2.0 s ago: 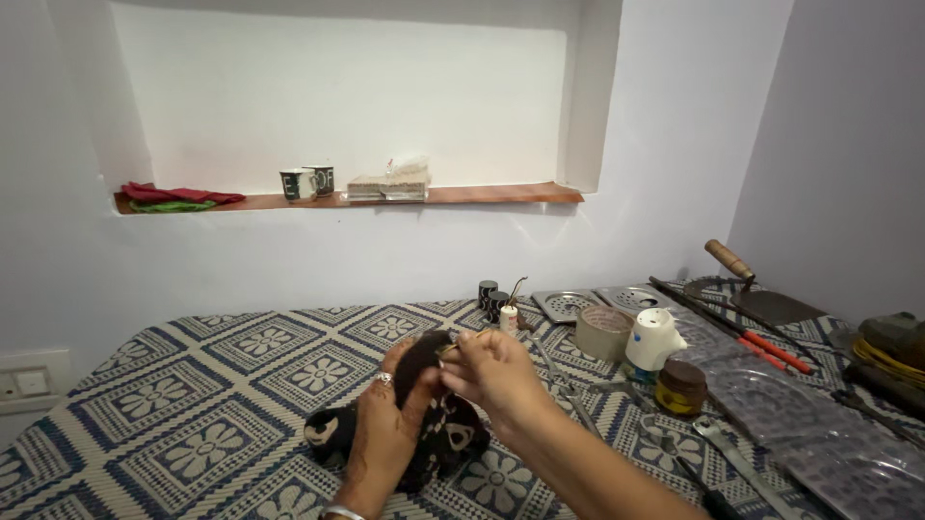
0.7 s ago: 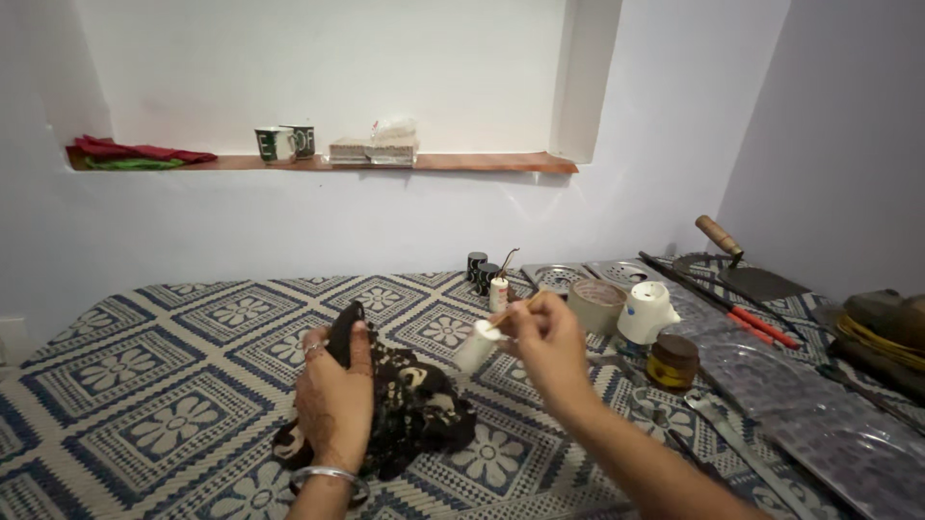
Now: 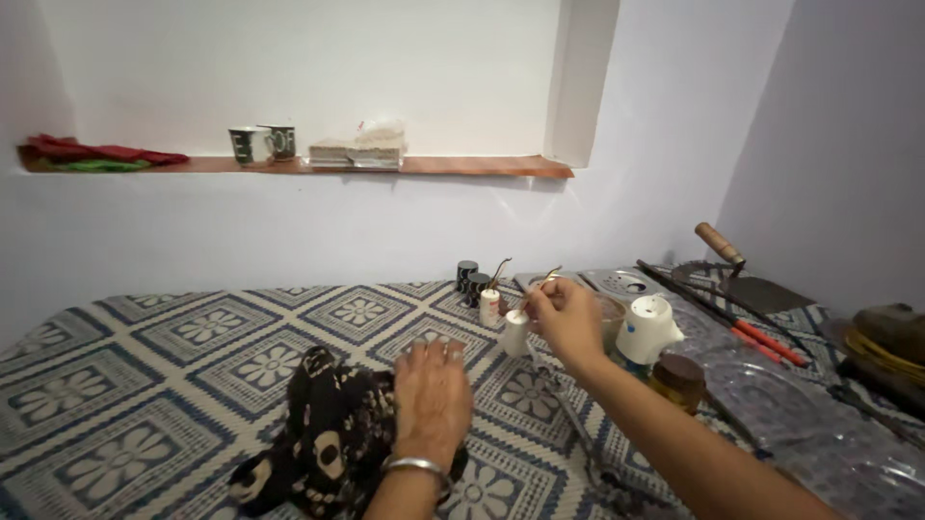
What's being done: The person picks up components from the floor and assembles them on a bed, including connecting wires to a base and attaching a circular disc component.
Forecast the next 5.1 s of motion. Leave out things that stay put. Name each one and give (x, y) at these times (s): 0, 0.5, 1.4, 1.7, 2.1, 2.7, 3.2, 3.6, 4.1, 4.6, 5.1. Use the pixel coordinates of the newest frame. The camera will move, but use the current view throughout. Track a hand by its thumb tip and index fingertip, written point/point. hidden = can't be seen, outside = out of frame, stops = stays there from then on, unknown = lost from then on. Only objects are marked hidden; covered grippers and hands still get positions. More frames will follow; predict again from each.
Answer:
white cylindrical capacitor with wires: (515, 332) (496, 327) stops
left hand: (453, 377)/(456, 345) (463, 385)/(450, 368) (495, 391)/(489, 377) (672, 428)/(667, 372) outside unknown
right hand: (533, 291)/(531, 302) (509, 286)/(515, 296) (597, 350)/(602, 346) (869, 460)/(853, 448) outside unknown

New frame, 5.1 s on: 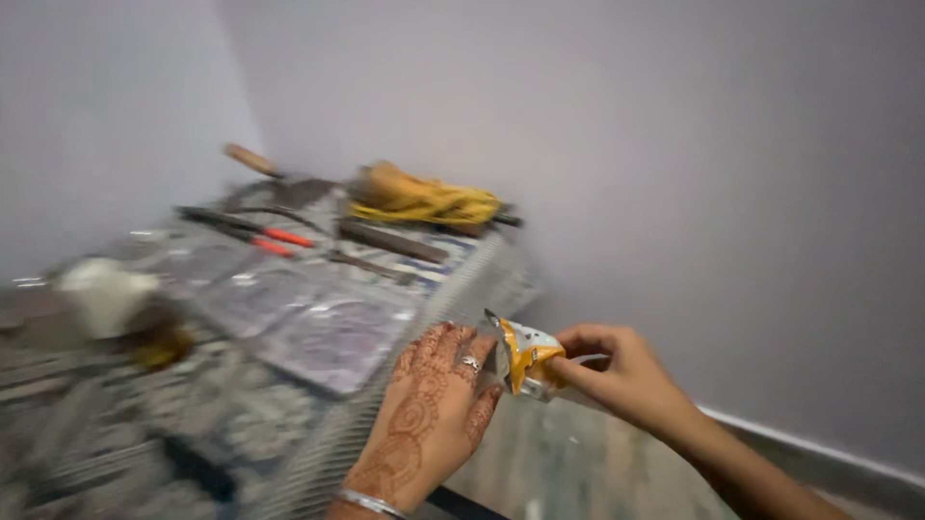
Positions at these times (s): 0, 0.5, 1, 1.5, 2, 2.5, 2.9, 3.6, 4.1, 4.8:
yellow and silver packet: (526, 357) (51, 476) outside outside outside outside outside outside outside outside
left hand: (493, 393)/(486, 339) outside outside outside outside outside outside outside outside outside
right hand: (554, 363)/(545, 355) (65, 472)/(66, 472) outside outside outside outside outside outside outside outside

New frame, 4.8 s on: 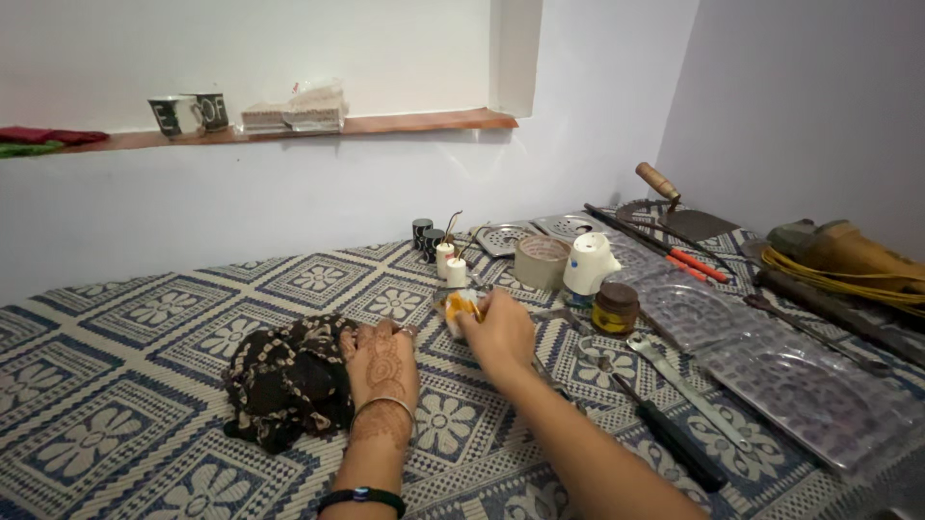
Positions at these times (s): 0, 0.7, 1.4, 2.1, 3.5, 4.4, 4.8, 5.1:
small white tape roll: hidden hidden hidden outside outside outside outside (727, 496)
left hand: (404, 342)/(410, 331) (427, 341)/(414, 330) (841, 342)/(807, 267) outside outside outside outside (506, 427)/(482, 368)
right hand: (461, 315)/(485, 312) (471, 310)/(503, 289) outside outside outside outside outside outside/(748, 428)

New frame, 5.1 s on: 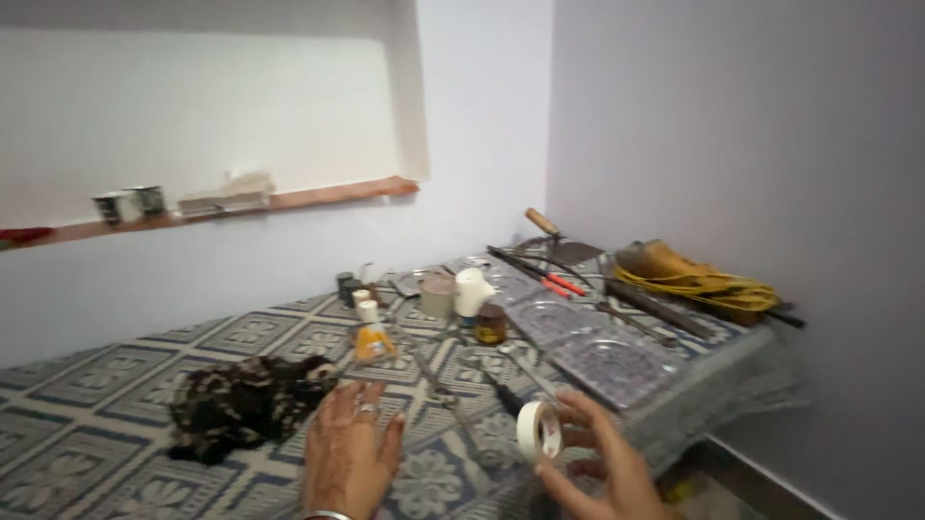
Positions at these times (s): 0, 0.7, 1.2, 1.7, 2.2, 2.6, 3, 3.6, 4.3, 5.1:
black patterned cloth: (246, 403) (246, 403) (251, 406) (251, 407) (256, 406) (268, 405) (200, 413) (213, 417) stops
small white tape roll: (539, 432) (347, 380) (340, 388) (333, 398) (324, 408) (323, 399) (359, 361) (381, 374) hidden hidden
left hand: (399, 417)/(382, 377) (300, 399)/(296, 396) (351, 385)/(353, 379) (304, 367)/(319, 362) (272, 399)/(292, 388) (273, 395)/(288, 383) (276, 393)/(260, 379) (313, 426)/(297, 390) (387, 393)/(386, 352) outside
right hand: (543, 468)/(558, 388) (348, 402)/(353, 390) (373, 415)/(365, 401) (347, 416)/(340, 403) (326, 422)/(327, 398) (333, 415)/(324, 392) (363, 383)/(370, 360) (395, 384)/(385, 381) (511, 395)/(500, 359) outside

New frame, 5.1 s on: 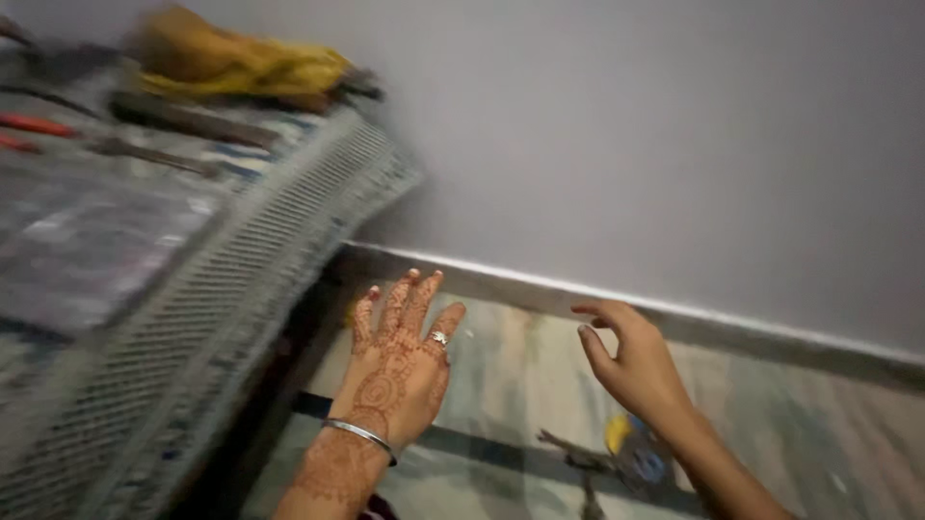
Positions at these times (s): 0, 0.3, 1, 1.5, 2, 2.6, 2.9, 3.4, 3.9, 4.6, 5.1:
small rusty spanner: (569, 448) (569, 448) (536, 408) (560, 432) (469, 358) hidden hidden hidden hidden hidden hidden
left hand: (440, 360)/(458, 304) (407, 386)/(425, 334) (467, 414)/(484, 376) (482, 441)/(500, 405) (423, 385)/(422, 332) outside unknown
right hand: (584, 333)/(579, 309) (568, 367)/(559, 352) (542, 412)/(547, 404) (570, 441)/(570, 439) (487, 374)/(489, 365) outside unknown

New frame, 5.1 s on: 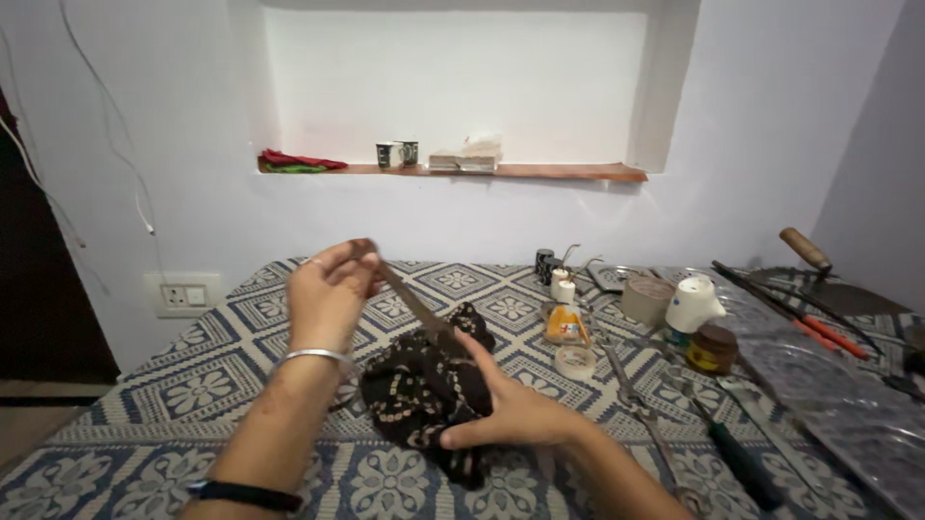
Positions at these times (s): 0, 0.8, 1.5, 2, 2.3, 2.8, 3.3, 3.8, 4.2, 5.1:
small rusty spanner: (409, 299) (604, 422) (604, 415) (598, 405) (616, 434) (616, 434) hidden hidden hidden hidden
left hand: (372, 256)/(369, 246) (594, 386)/(576, 369) (565, 397)/(572, 373) (564, 397)/(572, 373) (582, 396)/(579, 374) (820, 489)/(810, 417) outside outside outside outside
right hand: (451, 444)/(460, 333) (607, 451)/(615, 419) (606, 438)/(612, 422) (600, 429)/(604, 418) (649, 429)/(651, 417) outside outside unknown

